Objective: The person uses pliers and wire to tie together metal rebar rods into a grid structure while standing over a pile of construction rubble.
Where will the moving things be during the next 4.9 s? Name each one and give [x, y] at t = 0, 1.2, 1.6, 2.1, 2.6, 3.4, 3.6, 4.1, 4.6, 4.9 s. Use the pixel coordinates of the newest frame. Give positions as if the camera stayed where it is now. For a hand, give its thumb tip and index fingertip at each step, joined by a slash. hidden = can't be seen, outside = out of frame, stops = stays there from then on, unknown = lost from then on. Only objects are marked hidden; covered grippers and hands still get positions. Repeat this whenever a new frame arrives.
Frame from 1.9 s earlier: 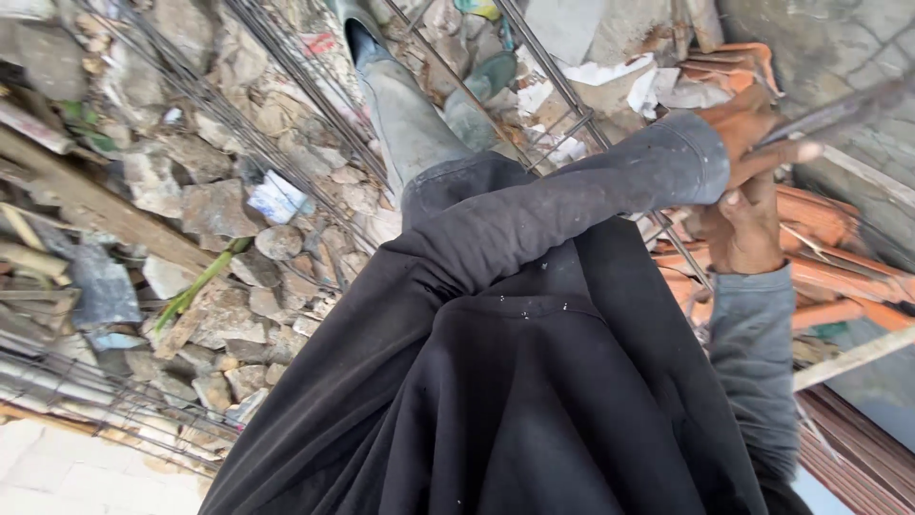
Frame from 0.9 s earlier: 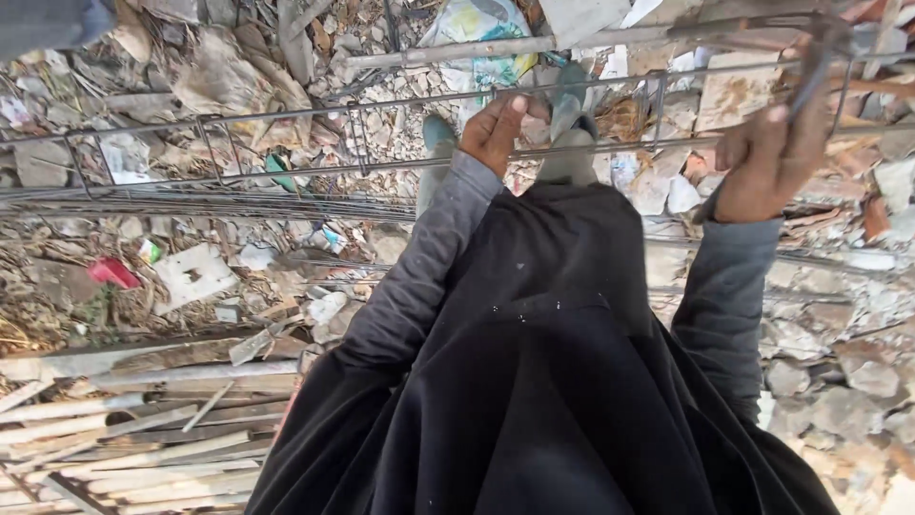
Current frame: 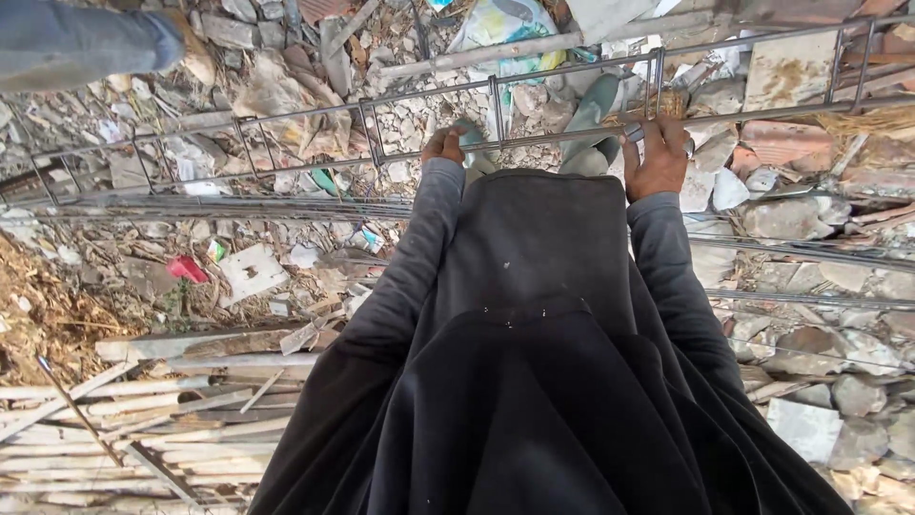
metal pincer pliers: [636, 132] hidden [603, 115] [603, 115] [603, 115] hidden hidden hidden hidden hidden
thin tie wire: [457, 133] [479, 96] [479, 79] [483, 90] [486, 73] [480, 79] [486, 71] [494, 73] stops
left hand: [455, 132]/[466, 131] [487, 105]/[485, 105] [480, 92]/[479, 100] [480, 87]/[477, 94] [476, 84]/[474, 97] [483, 87]/[479, 99] [485, 87]/[483, 90] [488, 88]/[484, 87] [485, 98]/[485, 94] [489, 98]/[488, 95]
right hand: [626, 137]/[640, 117] [479, 67]/[480, 63] [484, 60]/[489, 57] [488, 83]/[485, 87] [508, 71]/[508, 66] [493, 67]/[494, 59] [496, 63]/[501, 55] [505, 61]/[511, 60] [508, 57]/[512, 53] [502, 65]/[510, 71]

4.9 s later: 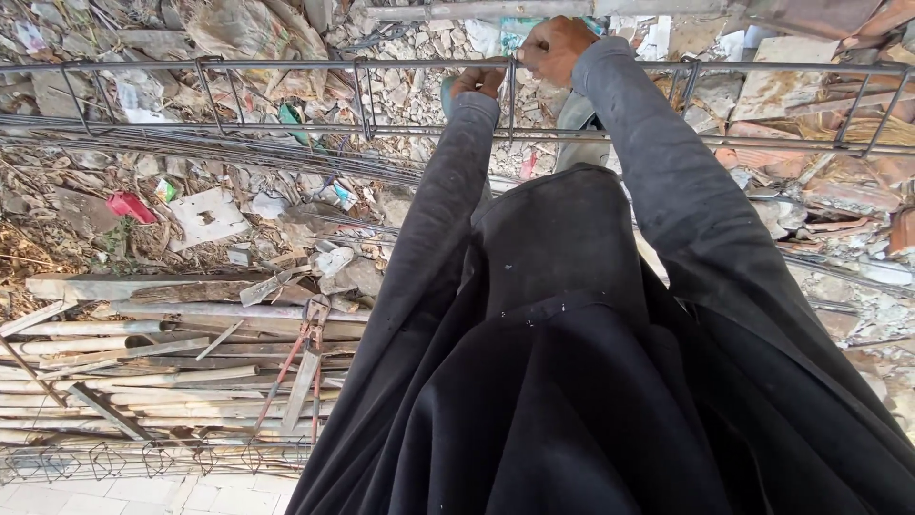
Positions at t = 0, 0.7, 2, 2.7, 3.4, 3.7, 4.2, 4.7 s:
thin tie wire: [515, 57] [522, 67] [520, 75] [511, 77] [509, 73] [506, 61] [525, 48] [525, 28]
left hand: [501, 76]/[500, 72] [505, 89]/[508, 83] [504, 88]/[497, 89] [501, 74]/[503, 69] [501, 92]/[495, 85] [489, 91]/[490, 87] [498, 51]/[496, 49] [517, 12]/[523, 5]
right hand: [523, 53]/[530, 56] [533, 60]/[536, 54] [529, 72]/[536, 65] [515, 76]/[521, 73] [509, 54]/[519, 50] [508, 45]/[517, 39] [531, 71]/[533, 59] [508, 65]/[522, 27]

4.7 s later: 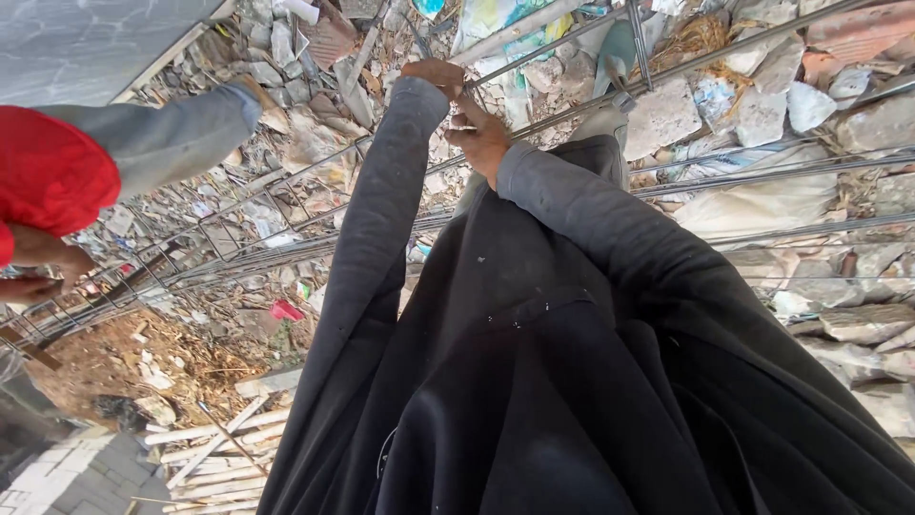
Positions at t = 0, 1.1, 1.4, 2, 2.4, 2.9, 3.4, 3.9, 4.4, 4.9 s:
metal pincer pliers: [618, 83] [621, 90] [641, 98] [720, 208] [645, 191] [478, 46] outside outside outside outside
thin tie wire: [460, 97] [455, 66] [467, 75] [501, 64] [509, 24] [432, 95] [380, 87] [383, 61] [392, 52] [406, 34]
left hand: [456, 85]/[459, 78] [448, 28]/[453, 14] [480, 78]/[457, 68] [493, 53]/[501, 52] [499, 17]/[505, 18] [440, 99]/[426, 100] [386, 86]/[374, 92] [392, 60]/[380, 65] [397, 51]/[390, 53] [412, 41]/[398, 35]
right hand: [447, 135]/[452, 100] [625, 106]/[627, 80] [635, 109]/[647, 85] [783, 183]/[733, 184] [598, 257]/[581, 236] [473, 98]/[445, 91] outside/[321, 17] outside outside [374, 1]/outside

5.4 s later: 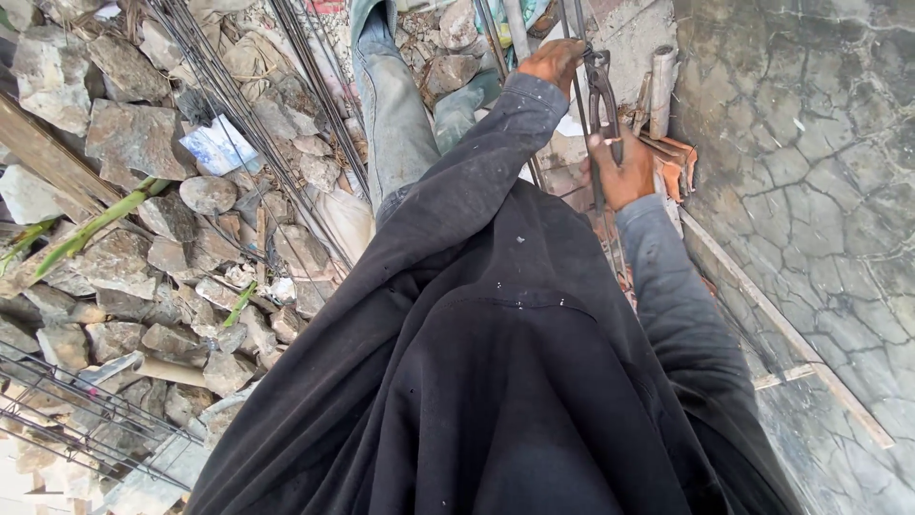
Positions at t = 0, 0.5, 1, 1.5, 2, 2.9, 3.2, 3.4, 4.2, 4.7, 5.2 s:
metal pincer pliers: [602, 114] [662, 55] [667, 92] [637, 107] [621, 111] [660, 86] [658, 88] [656, 96] [646, 77] [651, 87] [804, 169]
thin tie wire: [588, 51] [599, 49] [613, 56] [605, 57] [591, 56] [586, 57] [586, 48] [579, 56] [566, 50] [571, 53] hidden
left hand: [573, 57]/[582, 43] [580, 59]/[591, 46] [586, 66]/[606, 47] [583, 70]/[603, 50] [575, 59]/[587, 46] [652, 106]/[649, 108] [650, 71]/[688, 87] [656, 51]/[692, 62] [658, 47]/[681, 66] [671, 50]/[692, 66] [754, 166]/[761, 149]
right hand: [592, 144]/[600, 136] [714, 78]/[719, 46] [692, 123]/[687, 118] [628, 169]/[650, 150] [619, 168]/[650, 122] [696, 140]/[724, 83] [693, 106]/[716, 112] [683, 98]/[710, 113] [678, 130]/[706, 89] [702, 118]/[719, 94] [693, 247]/[708, 216]

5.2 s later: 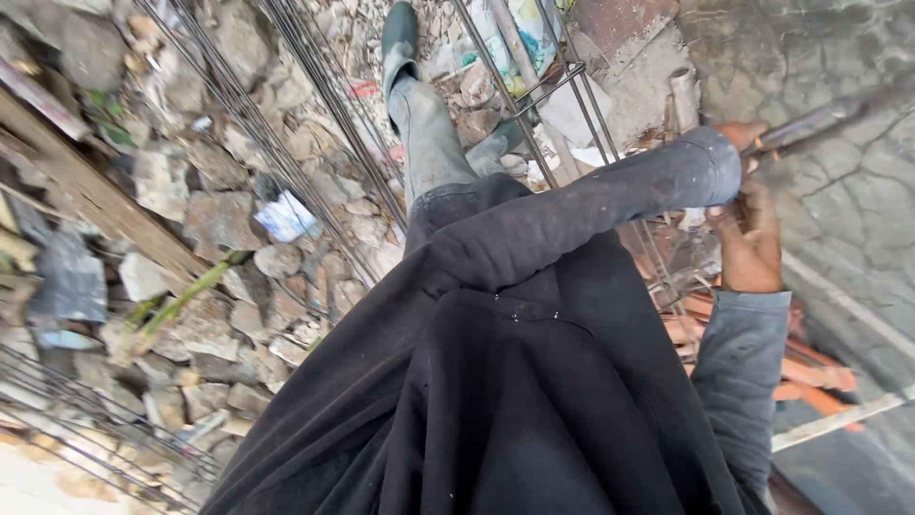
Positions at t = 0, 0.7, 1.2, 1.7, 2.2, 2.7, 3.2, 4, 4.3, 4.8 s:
metal pincer pliers: [815, 123] [750, 409] hidden hidden hidden hidden hidden outside stops
thin tie wire: hidden hidden hidden hidden hidden hidden hidden [810, 308] [814, 318] [832, 332]
left hand: [762, 130]/[767, 115] [560, 160]/[569, 148] [624, 137]/[629, 128] [872, 204]/[907, 199] outside outside unknown
right hand: [709, 207]/[719, 177] [733, 408]/[730, 401] [622, 297]/[623, 297] [781, 403]/[777, 402] [849, 346]/[845, 347] [844, 325]/[843, 328] [866, 381]/[864, 386] [657, 404]/[676, 401] [653, 407]/[667, 402] [670, 419]/[691, 409]

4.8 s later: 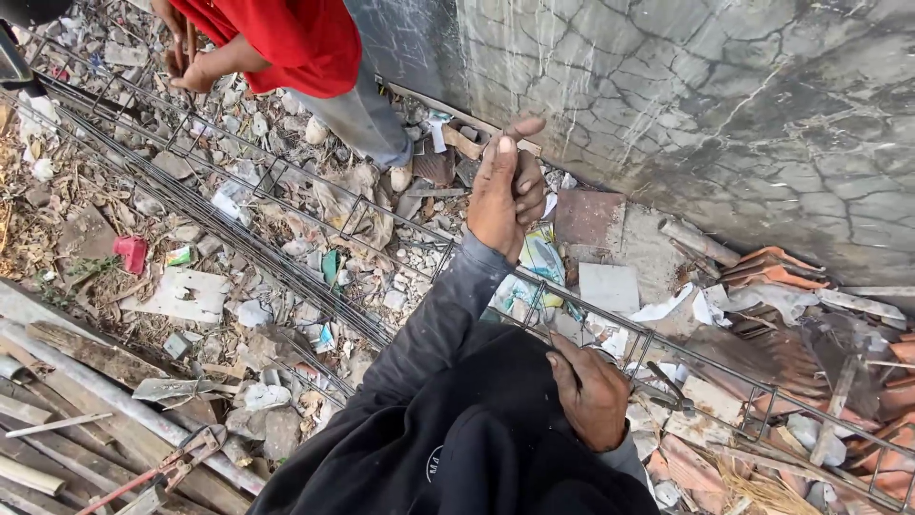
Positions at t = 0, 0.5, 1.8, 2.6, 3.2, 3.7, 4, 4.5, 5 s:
thin tie wire: [497, 160] [514, 187] [509, 234] [509, 217] [549, 227] [516, 196] [443, 155] [441, 160] [430, 156]
left hand: [503, 139]/[534, 121] [510, 127]/[548, 122] [398, 118]/[434, 141] [444, 151]/[468, 121] [539, 228]/[549, 220] [487, 179]/[505, 175] [427, 165]/[441, 159] [423, 170]/[436, 164] [412, 167]/[429, 153]
right hand: [547, 358]/[555, 334] [538, 390]/[539, 369] [566, 317]/[579, 291] [563, 304]/[557, 294] [566, 280]/[558, 274] [555, 328]/[531, 311] [621, 288]/[609, 287] [647, 295]/[636, 278] [624, 315]/[615, 302]

